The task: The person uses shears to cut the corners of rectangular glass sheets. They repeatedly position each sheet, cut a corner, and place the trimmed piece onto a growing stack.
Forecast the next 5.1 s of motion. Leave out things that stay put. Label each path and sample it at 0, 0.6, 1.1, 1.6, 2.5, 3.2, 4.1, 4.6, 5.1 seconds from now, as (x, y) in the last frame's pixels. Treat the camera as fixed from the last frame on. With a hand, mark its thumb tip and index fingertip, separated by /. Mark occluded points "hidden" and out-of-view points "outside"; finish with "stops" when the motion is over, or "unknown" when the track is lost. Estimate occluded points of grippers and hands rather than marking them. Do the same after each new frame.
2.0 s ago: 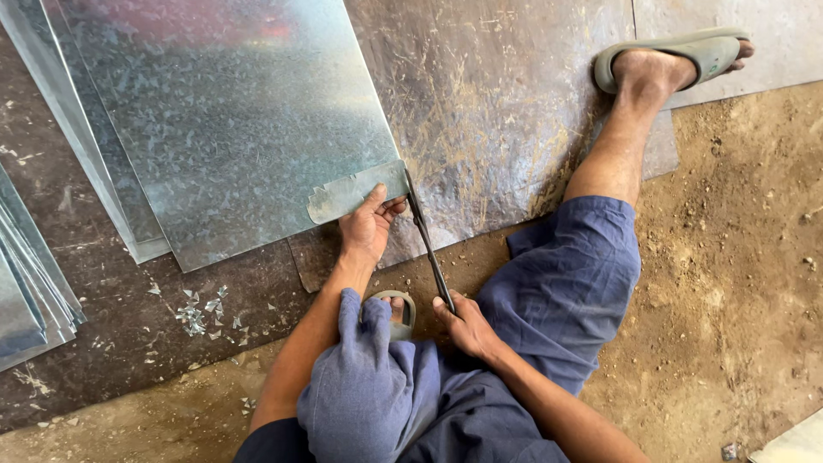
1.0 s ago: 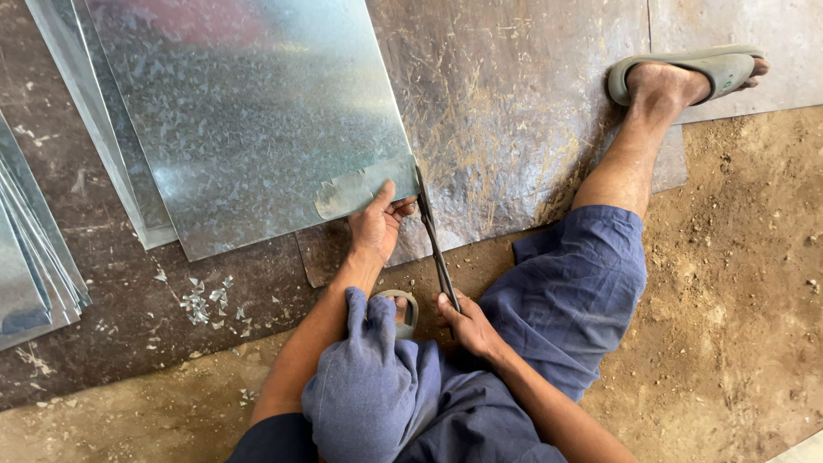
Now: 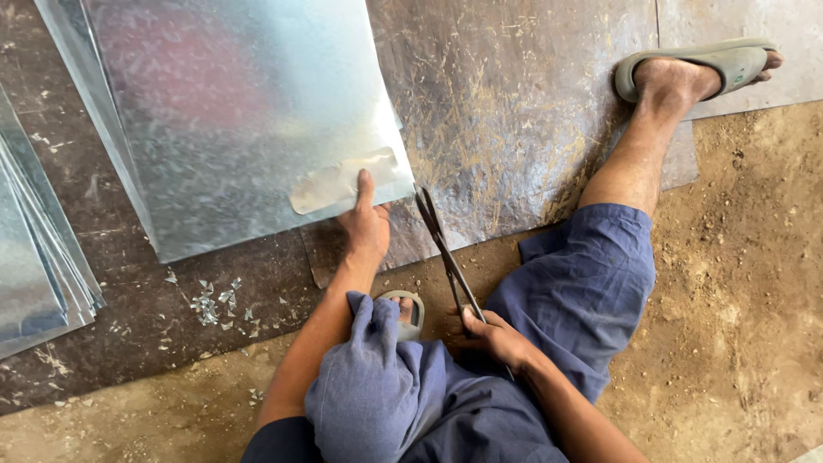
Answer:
long dark metal shears: (450, 260) (445, 245) (404, 240) (397, 235) (403, 248) (479, 192) stops
small notched metal template: (343, 181) (282, 206) (289, 206) (288, 203) (287, 205) (364, 212) (371, 235) stops
rectangular galvanized metal sheet: (244, 90) (292, 107) (288, 132) (283, 138) (285, 128) (362, 94) (386, 38) (255, 52) (298, 60)
left hand: (364, 175)/(362, 166) (300, 213)/(296, 215) (304, 213)/(306, 216) (304, 210)/(306, 213) (303, 211)/(303, 213) (366, 222)/(372, 229) (355, 224)/(333, 202) (335, 178)/(336, 177) (361, 243)/(357, 243)
right hand: (462, 308)/(448, 307) (489, 274)/(482, 258) (454, 248)/(461, 248) (452, 241)/(466, 240) (457, 265)/(466, 250) (415, 216)/(409, 224) (440, 192)/(437, 197) (427, 158)/(436, 101) (410, 185)/(424, 195)

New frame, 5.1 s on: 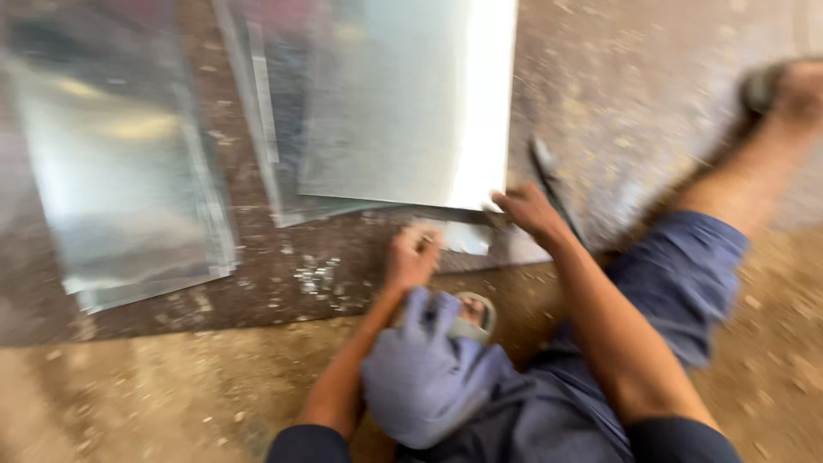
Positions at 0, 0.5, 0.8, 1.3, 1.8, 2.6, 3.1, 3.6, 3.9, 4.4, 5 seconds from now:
small notched metal template: (453, 237) (434, 232) (446, 230) (438, 179) (438, 179) (451, 213) (435, 212) (455, 225) stops
rectangular galvanized metal sheet: (411, 77) (414, 83) (418, 75) (413, 109) (415, 95) (390, 115) (377, 124) (376, 132) (378, 132) (378, 133) (381, 126)
left hand: (444, 241)/(440, 241) (455, 248)/(461, 227) (447, 229)/(458, 218) (430, 235)/(432, 228) (368, 260)/(367, 256) (429, 228)/(424, 200) (445, 246)/(444, 220) (460, 246)/(465, 229) (460, 248)/(465, 231) (460, 246)/(467, 230) (472, 251)/(474, 237)
right hand: (496, 194)/(509, 205) (454, 280)/(486, 263) (507, 197)/(515, 198) (492, 204)/(491, 209) (493, 205)/(492, 206) (510, 226)/(505, 223) (487, 241)/(492, 220) (490, 241)/(492, 224) (491, 240)/(492, 226) (491, 240)/(491, 225) (489, 229)/(491, 227)

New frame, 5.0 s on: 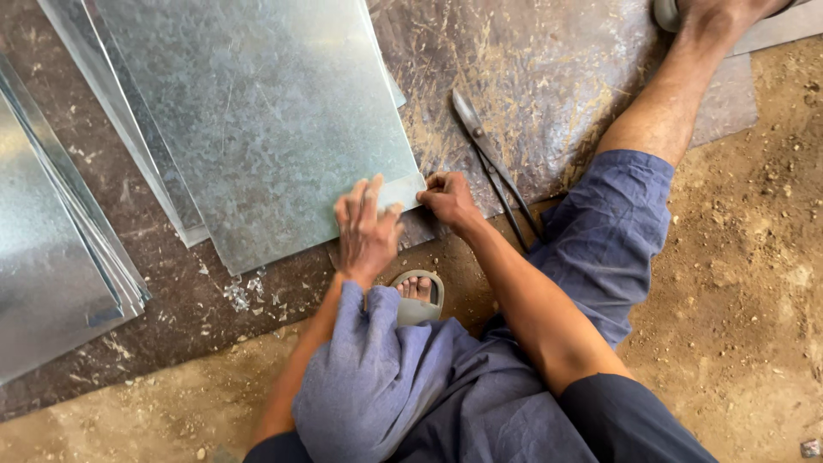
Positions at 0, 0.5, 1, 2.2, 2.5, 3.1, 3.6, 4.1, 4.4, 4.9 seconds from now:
long dark metal shears: (490, 162) (490, 162) (480, 172) (455, 220) (455, 219) (454, 213) (453, 214) (481, 210) (456, 225) (395, 228)
small notched metal template: (382, 198) (380, 205) (383, 202) (387, 183) (388, 181) (373, 174) (373, 174) (331, 189) (284, 207) (278, 200)
rectangular galvanized metal sheet: (262, 105) (261, 108) (261, 110) (255, 105) (255, 101) (257, 108) (257, 107) (237, 105) (280, 103) (288, 110)
left hand: (404, 226)/(402, 211) (398, 206)/(397, 195) (402, 201)/(402, 191) (406, 180)/(407, 171) (406, 180)/(406, 169) (375, 170)/(403, 163) (375, 168)/(404, 163) (352, 193)/(339, 172) (293, 212)/(280, 206) (279, 208)/(286, 213)
right hand: (420, 196)/(422, 194) (427, 198)/(431, 193) (491, 227)/(493, 224) (469, 279)/(475, 294) (469, 278)/(479, 291) (464, 266)/(468, 283) (463, 266)/(477, 287) (493, 272)/(484, 267) (504, 248)/(501, 238) (443, 230)/(453, 227)

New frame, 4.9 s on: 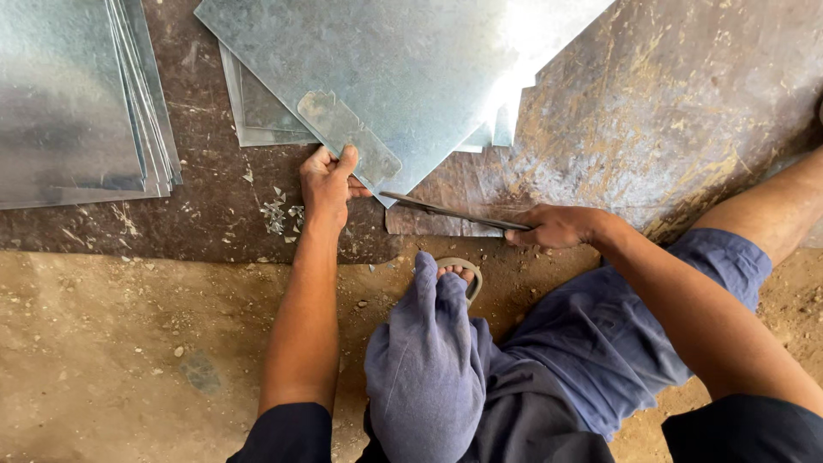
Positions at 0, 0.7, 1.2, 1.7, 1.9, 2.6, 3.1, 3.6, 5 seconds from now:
long dark metal shears: (455, 213) (447, 210) (437, 214) (567, 183) (599, 171) stops
small notched metal template: (350, 136) (349, 137) (348, 136) (366, 143) (437, 151) (458, 187) (438, 184) (407, 198) (420, 206)
rectangular galvanized metal sheet: (405, 45) (402, 49) (421, 39) (456, 22) (500, 24) (505, 42) (518, 30) outside outside
left hand: (352, 147)/(356, 154) (353, 147)/(357, 151) (353, 145)/(354, 146) (377, 151)/(378, 146) (439, 166)/(438, 171) (453, 161)/(452, 169) (454, 173)/(454, 182) (421, 205)/(425, 213) (256, 109)/(256, 93)
right hand: (507, 236)/(509, 233) (493, 236)/(481, 216) (483, 251)/(503, 236) (557, 228)/(558, 235) (581, 210)/(583, 209) (482, 189)/(477, 187) (375, 213)/(370, 183) (506, 173)/(502, 173) (595, 251)/(580, 241)

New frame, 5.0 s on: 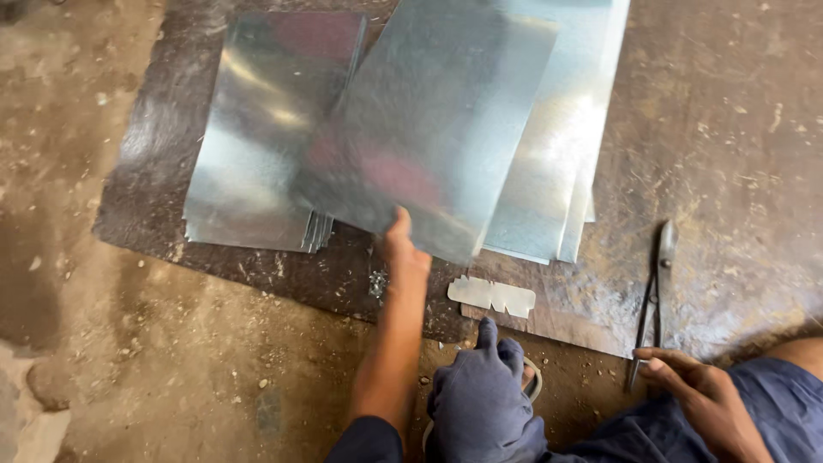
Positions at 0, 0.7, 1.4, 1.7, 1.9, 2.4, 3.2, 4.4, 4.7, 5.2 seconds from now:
small notched metal template: (491, 296) (491, 296) (491, 296) (491, 296) (499, 300) (507, 296) (545, 288) (545, 289) (543, 287) (537, 291)
rectangular galvanized metal sheet: (431, 129) (299, 135) (294, 134) (427, 206) stops
rectangular galvanized metal sheet: (547, 141) (547, 141) (547, 141) (547, 141) (568, 137) (605, 141) (631, 174) (619, 173) (627, 160) (626, 161)
left hand: (400, 205)/(400, 199) (311, 259)/(301, 264) (290, 238)/(266, 236) (464, 265)/(461, 250) (496, 309)/(499, 282) (501, 295)/(507, 284) (538, 304)/(551, 292) (537, 308)/(549, 297) (560, 326)/(558, 310) (553, 302)/(554, 295)
right hand: (654, 365)/(641, 359) (661, 393)/(647, 388) (676, 385)/(667, 384) (575, 279)/(573, 269) (558, 261)/(563, 253) (565, 280)/(565, 281) (565, 317)/(573, 299) (567, 315)/(574, 299) (573, 300)/(575, 298) (587, 312)/(591, 310)

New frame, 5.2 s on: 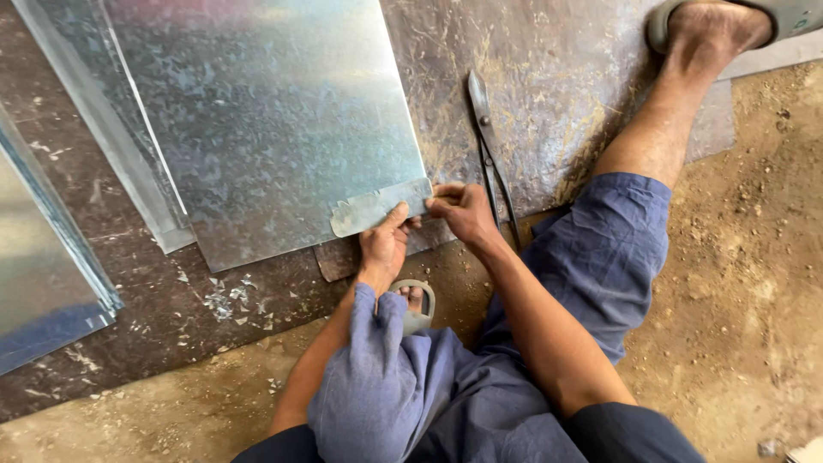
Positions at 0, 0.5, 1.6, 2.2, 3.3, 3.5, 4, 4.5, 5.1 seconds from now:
long dark metal shears: (489, 154) (485, 162) (459, 234) (458, 232) (457, 236) (454, 224) (453, 226) (479, 249) (448, 231)
small notched metal template: (381, 207) (382, 205) (391, 183) (390, 183) (375, 177) (372, 176) (372, 178) (342, 175) (297, 197)
rectangular galvanized metal sheet: (264, 103) (258, 104) (268, 94) (265, 95) (268, 100) (268, 100) (269, 103) (245, 113) (297, 116)
left hand: (402, 207)/(400, 198) (402, 206)/(399, 196) (412, 182)/(418, 177) (412, 182)/(417, 177) (389, 176)/(410, 174) (381, 172)/(411, 168) (382, 175)/(411, 170) (376, 175)/(375, 163) (304, 205)/(307, 210)
right hand: (435, 201)/(438, 195) (480, 211)/(483, 213) (465, 291)/(466, 297) (463, 284)/(472, 302) (459, 279)/(451, 275) (458, 272)/(463, 282) (456, 272)/(465, 287) (488, 294)/(480, 294) (490, 250)/(495, 245)

